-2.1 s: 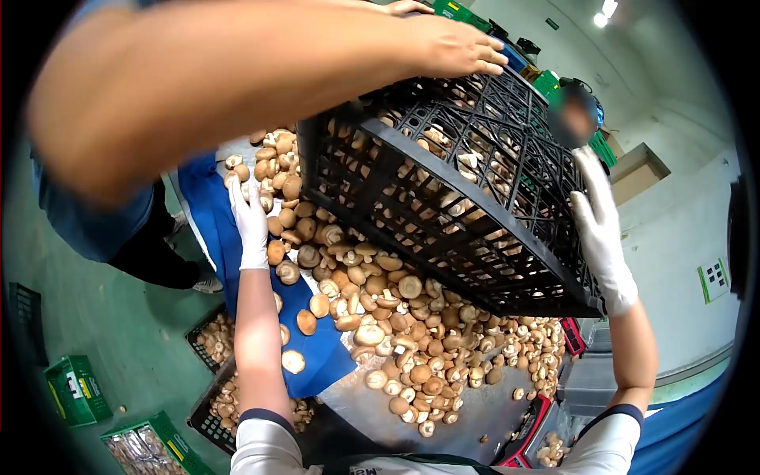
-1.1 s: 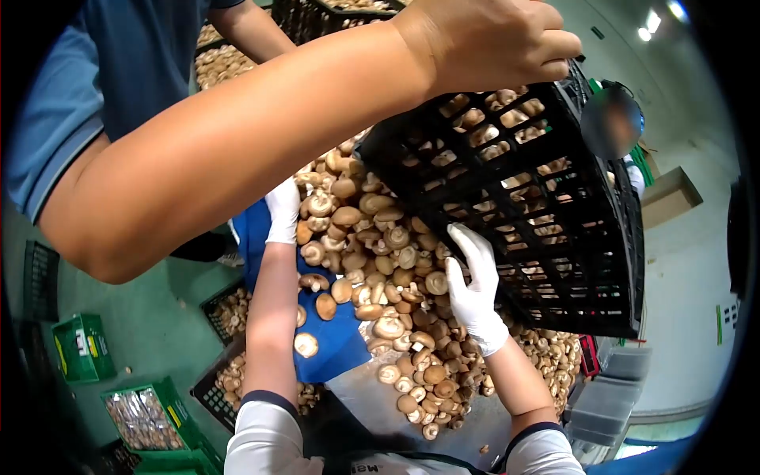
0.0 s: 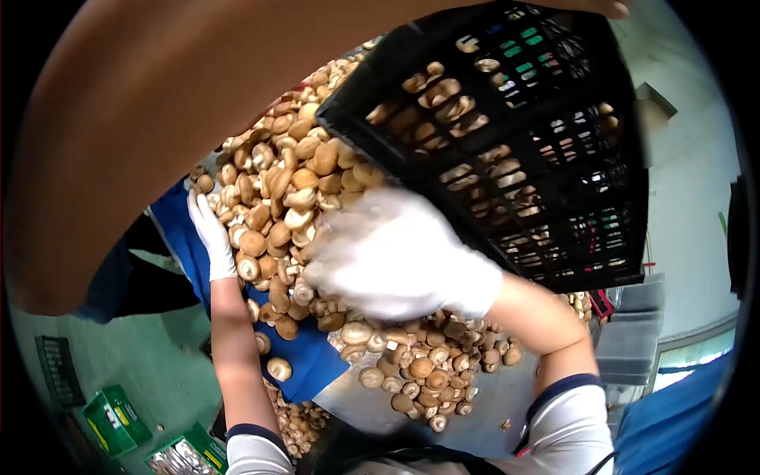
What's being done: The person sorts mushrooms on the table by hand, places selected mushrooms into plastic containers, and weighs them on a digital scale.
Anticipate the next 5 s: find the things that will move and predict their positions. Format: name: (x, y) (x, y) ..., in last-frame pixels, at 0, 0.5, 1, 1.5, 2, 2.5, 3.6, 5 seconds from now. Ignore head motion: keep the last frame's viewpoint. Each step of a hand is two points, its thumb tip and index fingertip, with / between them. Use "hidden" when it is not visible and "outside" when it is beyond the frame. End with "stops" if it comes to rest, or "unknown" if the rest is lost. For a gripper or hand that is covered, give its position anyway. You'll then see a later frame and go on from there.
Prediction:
black plastic crate: (505, 142) (505, 142) (489, 73) (34, 305) stops
left hand: (201, 197)/(194, 188) (201, 197)/(195, 188) (203, 198)/(195, 189) (205, 194)/(195, 187) (205, 194)/(196, 188) (202, 195)/(195, 189) (205, 192)/(192, 188) (247, 350)/(235, 338)
right hand: (359, 266)/(330, 239) (466, 133)/(449, 94) outside (335, 191)/(303, 152) (309, 179)/(292, 151) (310, 181)/(301, 153) (307, 180)/(300, 159) (464, 415)/(462, 403)

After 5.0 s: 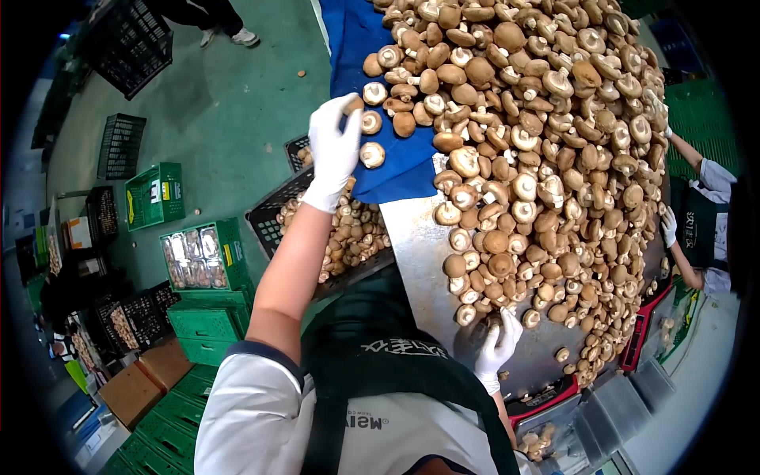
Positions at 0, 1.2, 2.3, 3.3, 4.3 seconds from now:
handful of brown mushrooms: hidden hidden hidden (485, 173) (417, 318)
left hand: (358, 113)/(353, 97) (394, 125)/(392, 104) (379, 167)/(367, 142) (356, 213)/(353, 191) (420, 320)/(427, 301)
right hand: (495, 324)/(502, 310) (479, 321)/(485, 307) (483, 323)/(487, 310) (495, 168)/(496, 153) (488, 311)/(500, 297)

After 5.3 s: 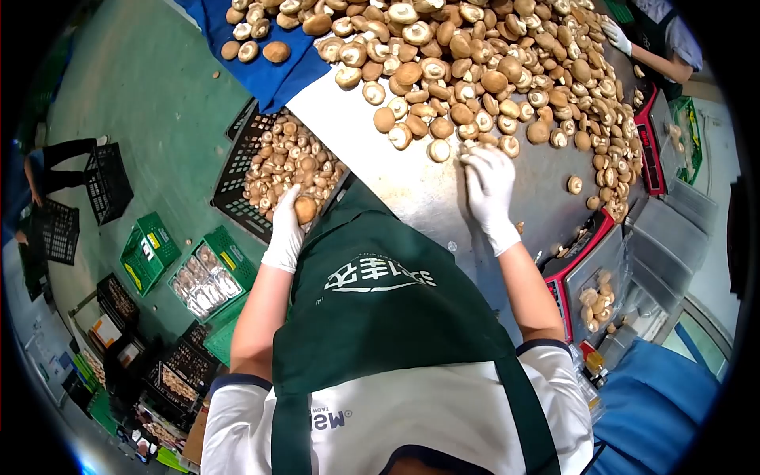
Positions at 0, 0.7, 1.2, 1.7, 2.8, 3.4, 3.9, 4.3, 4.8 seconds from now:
handful of brown mushrooms: (304, 209) (371, 158) (374, 175) (383, 189) (385, 228) (397, 206) (395, 202) (397, 200) (404, 196)
left hand: (298, 184)/(296, 180) (381, 134)/(379, 117) (373, 143)/(384, 138) (368, 151)/(396, 156) (392, 213)/(404, 208) (396, 183)/(412, 184) (395, 180)/(408, 177) (396, 176)/(411, 175) (399, 161)/(419, 178)
right hand: (471, 167)/(467, 158) (461, 141)/(463, 124) (476, 133)/(478, 119) (424, 163)/(424, 142) (480, 98)/(487, 85) (531, 134)/(519, 120) (488, 107)/(493, 90) (490, 116)/(488, 102) (478, 112)/(480, 92)

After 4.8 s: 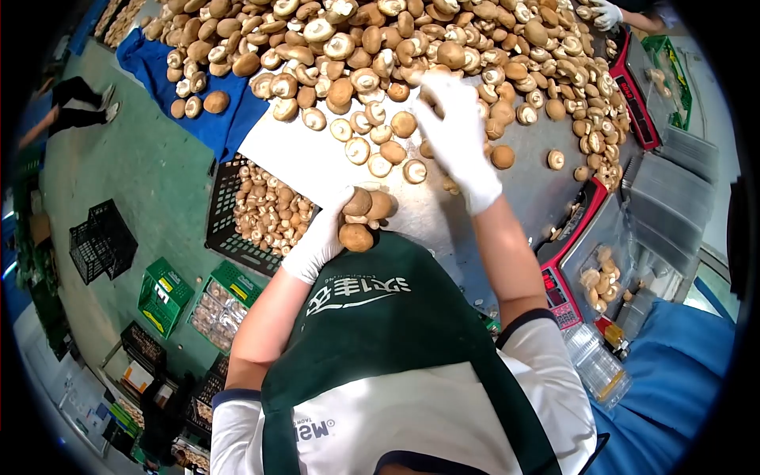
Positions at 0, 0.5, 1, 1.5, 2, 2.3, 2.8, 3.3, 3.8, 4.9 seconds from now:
handful of brown mushrooms: (362, 217) (356, 216) (357, 213) (355, 213) (350, 212) (349, 210) (348, 211) (348, 210) (348, 211) (522, 250)
left hand: (348, 185)/(375, 195) (337, 183)/(365, 189) (337, 181)/(367, 187) (334, 181)/(364, 186) (330, 178)/(363, 183) (331, 176)/(363, 182) (327, 177)/(358, 183) (328, 177)/(361, 184) (328, 176)/(363, 183) (521, 230)/(520, 224)
right hand: (415, 115)/(412, 92) (509, 105)/(493, 90) (452, 93)/(444, 80) (502, 64)/(489, 59) (513, 76)/(489, 63) (415, 79)/(429, 66) (523, 88)/(502, 76) (498, 129)/(496, 117) (459, 117)/(458, 99) (539, 253)/(538, 238)

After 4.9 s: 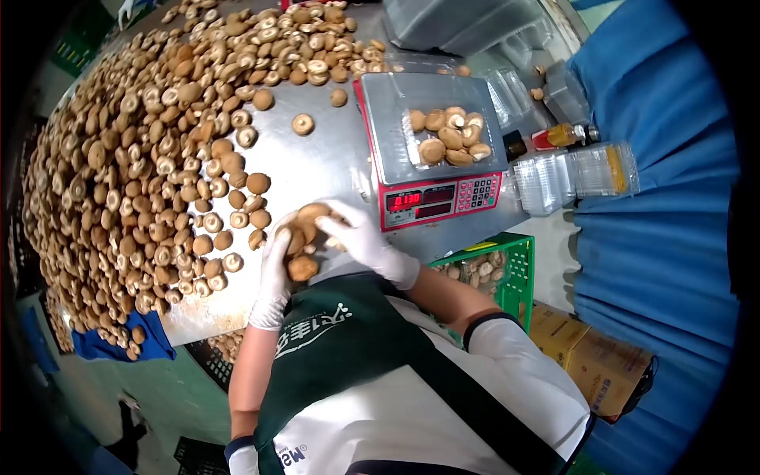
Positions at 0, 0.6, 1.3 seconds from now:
handful of brown mushrooms: (305, 237) (469, 127) (464, 126)
left hand: (286, 229)/(299, 216) (458, 140)/(457, 97) (395, 142)/(385, 119)
right hand: (320, 222)/(314, 210) (485, 143)/(487, 112) (470, 163)/(475, 136)

